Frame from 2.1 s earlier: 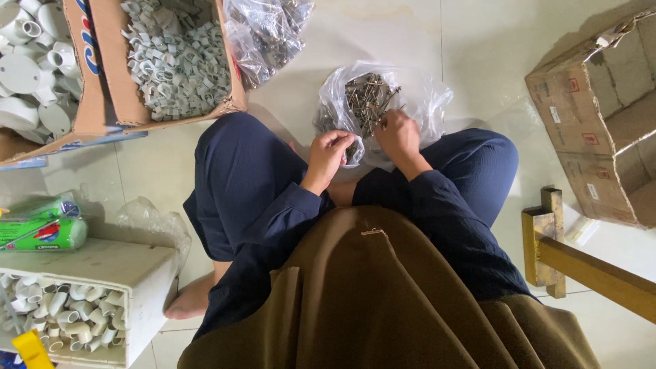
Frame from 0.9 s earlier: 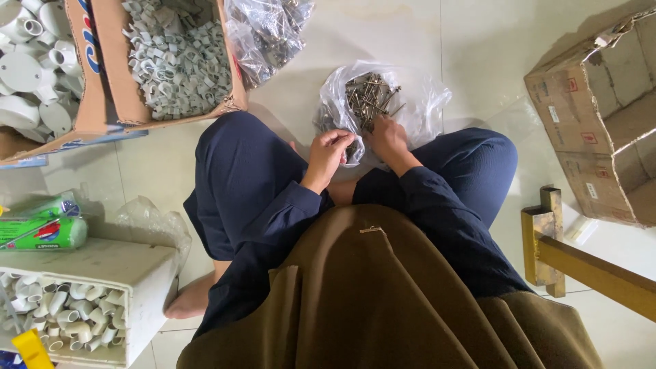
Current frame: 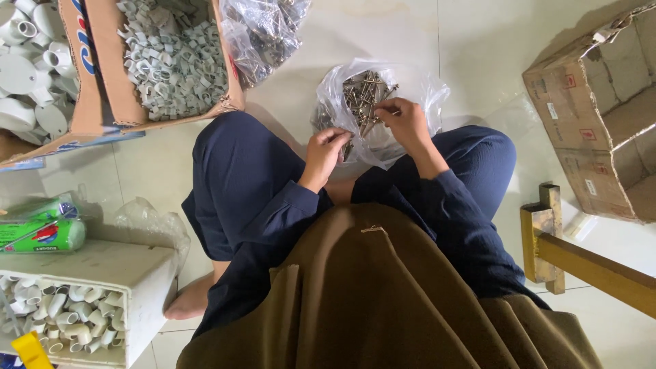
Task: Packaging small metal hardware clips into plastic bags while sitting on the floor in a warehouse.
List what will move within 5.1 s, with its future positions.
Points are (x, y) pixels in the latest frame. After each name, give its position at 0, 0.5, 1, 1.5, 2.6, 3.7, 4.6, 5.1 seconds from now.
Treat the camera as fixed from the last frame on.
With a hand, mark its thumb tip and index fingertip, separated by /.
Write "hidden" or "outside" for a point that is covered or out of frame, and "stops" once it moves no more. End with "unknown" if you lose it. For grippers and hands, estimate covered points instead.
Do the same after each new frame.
right hand: (377, 112)/(377, 104) (369, 121)/(366, 107) (374, 117)/(375, 111) (385, 118)/(383, 112) (363, 138)/(363, 129) (389, 115)/(386, 110) (392, 122)/(392, 116) (382, 126)/(381, 116)

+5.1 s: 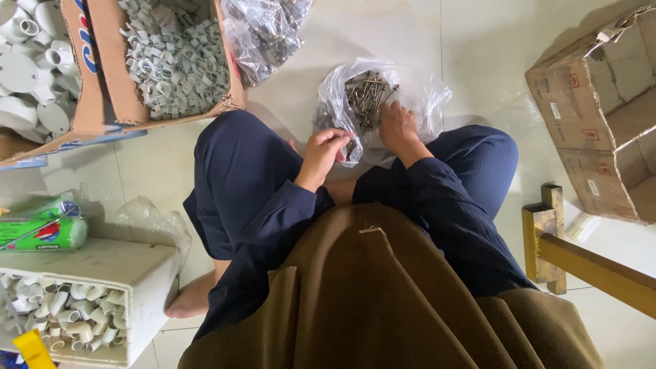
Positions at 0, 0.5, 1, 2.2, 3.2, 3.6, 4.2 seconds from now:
right hand: (383, 125)/(383, 115) (387, 123)/(403, 104) (389, 124)/(379, 118) (381, 121)/(384, 118) (362, 106)/(364, 88) (369, 133)/(373, 115) (385, 110)/(388, 107)

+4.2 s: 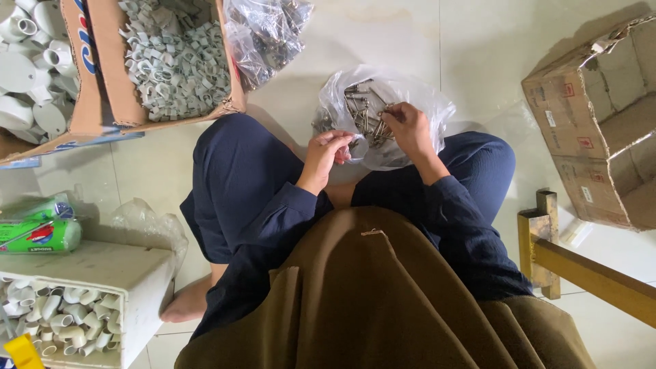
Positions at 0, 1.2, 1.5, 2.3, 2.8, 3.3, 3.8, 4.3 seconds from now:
right hand: (384, 115)/(387, 113) (380, 132)/(367, 122) (385, 140)/(391, 133) (390, 119)/(392, 114) (378, 128)/(381, 123) (381, 118)/(384, 114) (368, 136)/(368, 126) (386, 124)/(380, 122)

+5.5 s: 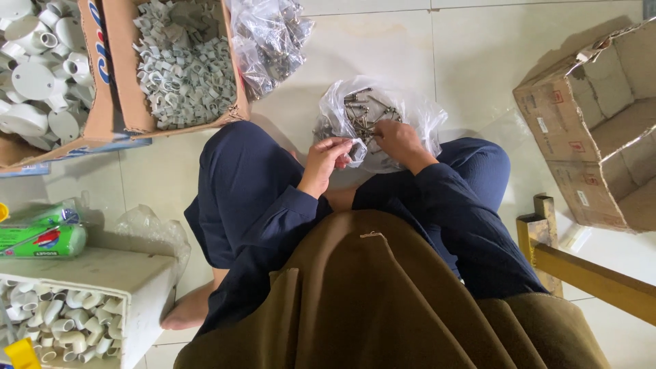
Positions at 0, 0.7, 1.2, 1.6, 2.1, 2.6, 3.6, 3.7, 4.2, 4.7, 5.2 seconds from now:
left hand: (352, 144)/(351, 140) (349, 147)/(351, 146) (345, 137)/(344, 135) (350, 136)/(350, 134) (352, 137)/(351, 136) (352, 129)/(349, 129) (351, 134)/(351, 133) stops
right hand: (376, 139)/(379, 132) (379, 129)/(381, 123) (377, 143)/(379, 139) (372, 136)/(374, 130) (387, 132)/(385, 127) (385, 140)/(383, 141) (374, 135)/(374, 127) (373, 143)/(374, 131) (368, 142)/(376, 140) (364, 140)/(367, 133) (377, 148)/(376, 141)

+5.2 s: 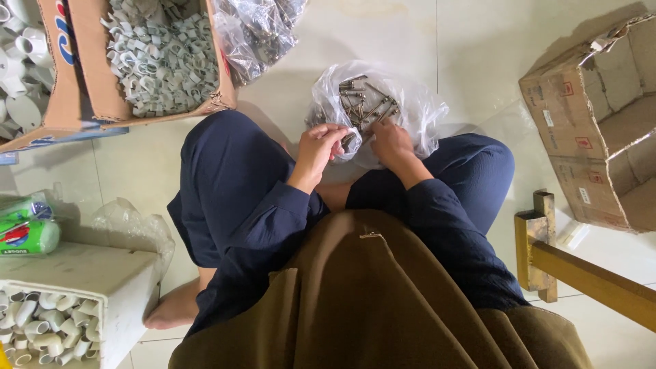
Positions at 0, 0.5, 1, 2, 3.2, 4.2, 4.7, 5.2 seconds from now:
small clear bag of metal fasteners: (348, 142) (349, 143) (349, 142) (348, 143) (330, 142) (258, 56) stops
left hand: (346, 132)/(346, 130) (347, 132)/(347, 130) (347, 131)/(347, 131) (346, 131)/(345, 131) (331, 143)/(331, 138) (236, 49)/(239, 38) (363, 117)/(324, 94) (312, 130)/(301, 105)
right hand: (374, 142)/(372, 134) (375, 142)/(376, 129) (370, 137)/(373, 132) (375, 133)/(374, 127) (359, 140)/(362, 124) (374, 150)/(372, 142) (405, 144)/(406, 142) (496, 154)/(500, 137)

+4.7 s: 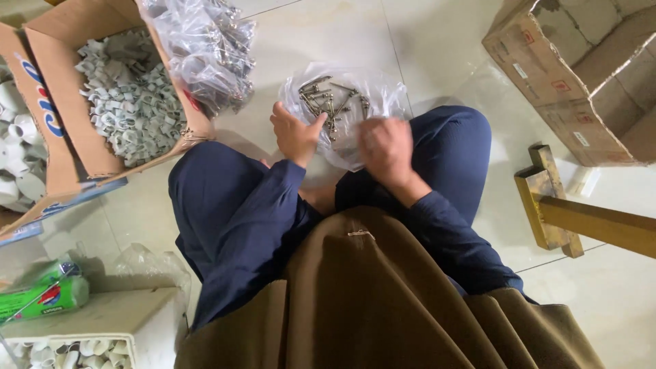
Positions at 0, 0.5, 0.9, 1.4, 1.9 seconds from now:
empty clear plastic bag: hidden (481, 85) (511, 73) (328, 156) (311, 152)
left hand: (324, 116)/(281, 104) (277, 141)/(258, 120) (311, 135)/(304, 124) (318, 163)/(311, 155) (306, 161)/(299, 156)
right hand: (362, 132)/(362, 130) (473, 119)/(473, 101) (509, 83)/(506, 84) (363, 152)/(344, 164) (404, 111)/(403, 107)

